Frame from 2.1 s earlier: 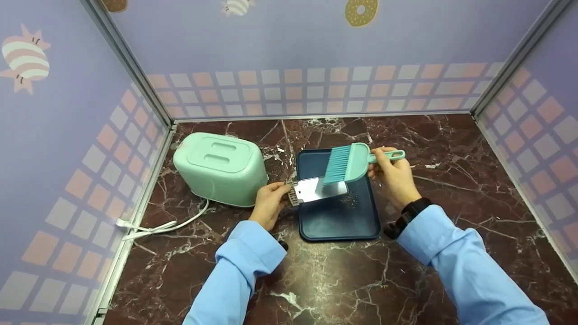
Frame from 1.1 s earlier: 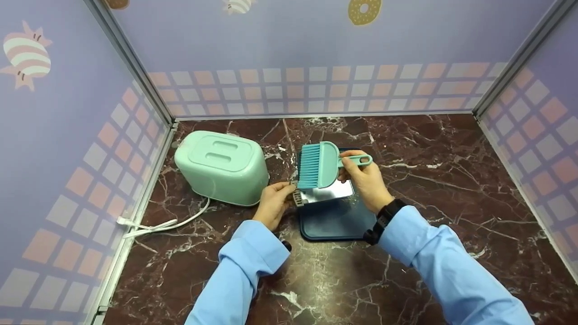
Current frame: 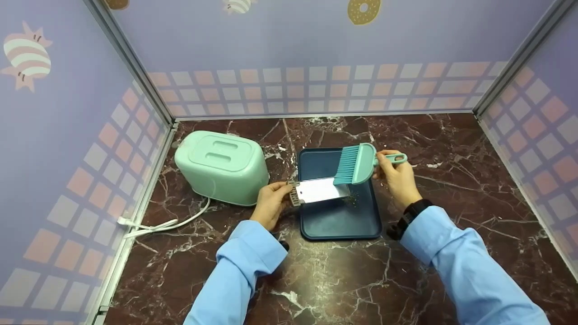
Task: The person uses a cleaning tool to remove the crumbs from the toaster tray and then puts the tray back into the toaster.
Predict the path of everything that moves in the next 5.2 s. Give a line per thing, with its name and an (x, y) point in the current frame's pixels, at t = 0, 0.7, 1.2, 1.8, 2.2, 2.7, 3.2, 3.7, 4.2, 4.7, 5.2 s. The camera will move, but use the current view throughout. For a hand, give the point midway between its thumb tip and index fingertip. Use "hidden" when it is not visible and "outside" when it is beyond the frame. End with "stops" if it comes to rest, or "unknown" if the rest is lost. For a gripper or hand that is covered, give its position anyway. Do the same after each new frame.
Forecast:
teal hand brush: (364, 163) (376, 162) (369, 157) (334, 162) (325, 169) (333, 173) (351, 172) (367, 171) (373, 169) (374, 161) (350, 161)
right hand: (374, 151) (387, 149) (383, 145) (347, 150) (337, 156) (343, 158) (362, 156) (378, 154) (384, 153) (386, 147) (361, 149)

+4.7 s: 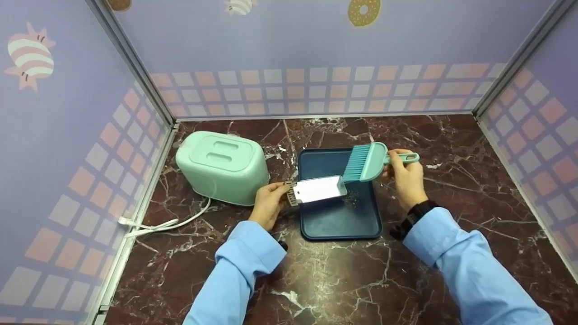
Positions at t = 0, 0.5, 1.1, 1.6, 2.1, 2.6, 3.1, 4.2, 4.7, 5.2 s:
teal hand brush: (374, 162) (350, 162) (327, 175) (329, 180) (344, 181) (363, 178) (373, 177) (364, 168) (367, 175) (371, 180)
right hand: (386, 148) (361, 149) (338, 160) (339, 165) (354, 162) (373, 159) (382, 159) (378, 156) (380, 160) (382, 164)

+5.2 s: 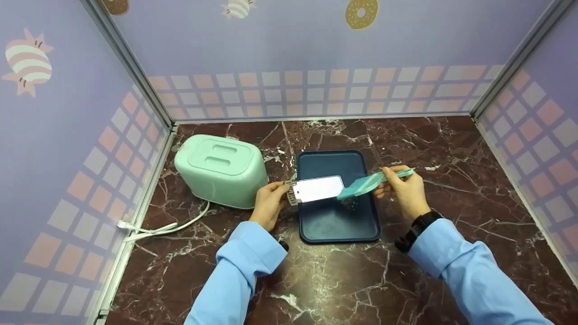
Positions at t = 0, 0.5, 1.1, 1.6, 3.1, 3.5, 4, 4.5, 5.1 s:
teal hand brush: (369, 183) (371, 180) (372, 176) (371, 163) (330, 158) (343, 158) (359, 157) (371, 157) (380, 156)
left hand: (286, 181) (287, 176) (287, 173) (289, 173) (295, 172) (294, 172) (291, 172) stops
right hand: (380, 167) (382, 163) (383, 158) (384, 146) (341, 142) (355, 142) (370, 140) (382, 140) (392, 140)

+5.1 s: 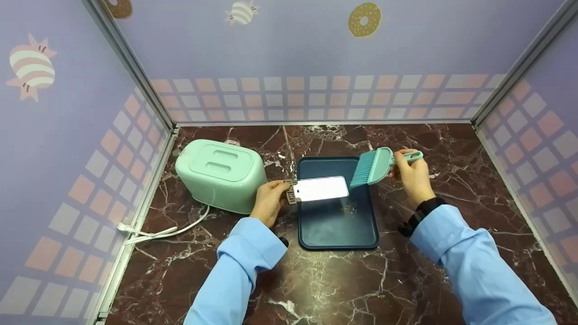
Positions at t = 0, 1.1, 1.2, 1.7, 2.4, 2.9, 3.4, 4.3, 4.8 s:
teal hand brush: (380, 165) (334, 161) (331, 164) (326, 173) (348, 174) (364, 174) (373, 174) (362, 159) (332, 166)
right hand: (392, 149) (347, 147) (343, 149) (337, 157) (359, 157) (375, 156) (383, 156) (376, 146) (345, 152)

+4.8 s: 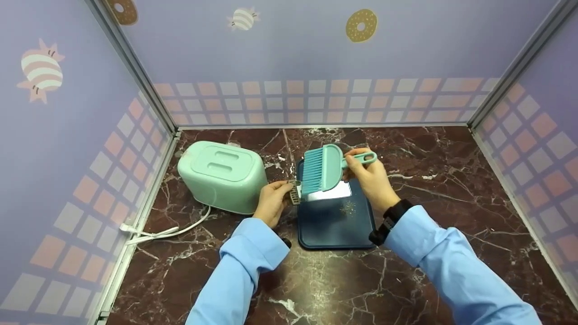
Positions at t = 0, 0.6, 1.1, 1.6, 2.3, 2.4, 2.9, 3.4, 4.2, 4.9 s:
teal hand brush: (331, 166) (325, 181) (342, 183) (361, 182) (371, 180) (372, 179) (365, 170) (359, 174) (364, 185) (372, 182)
right hand: (344, 152) (335, 165) (352, 164) (369, 163) (380, 162) (381, 161) (379, 157) (372, 162) (375, 167) (386, 164)

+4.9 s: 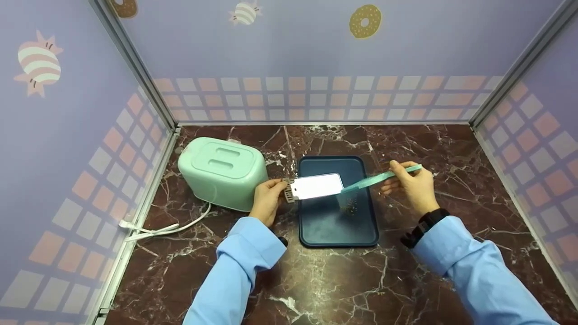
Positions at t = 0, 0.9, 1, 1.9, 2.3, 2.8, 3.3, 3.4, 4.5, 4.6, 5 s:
teal hand brush: (374, 180) (416, 170) (419, 170) (439, 182) (440, 186) (438, 191) stops
right hand: (388, 162) (426, 163) (430, 165) (452, 180) (451, 193) (447, 204) (446, 206) (445, 202) (381, 184) (376, 185) (372, 194)

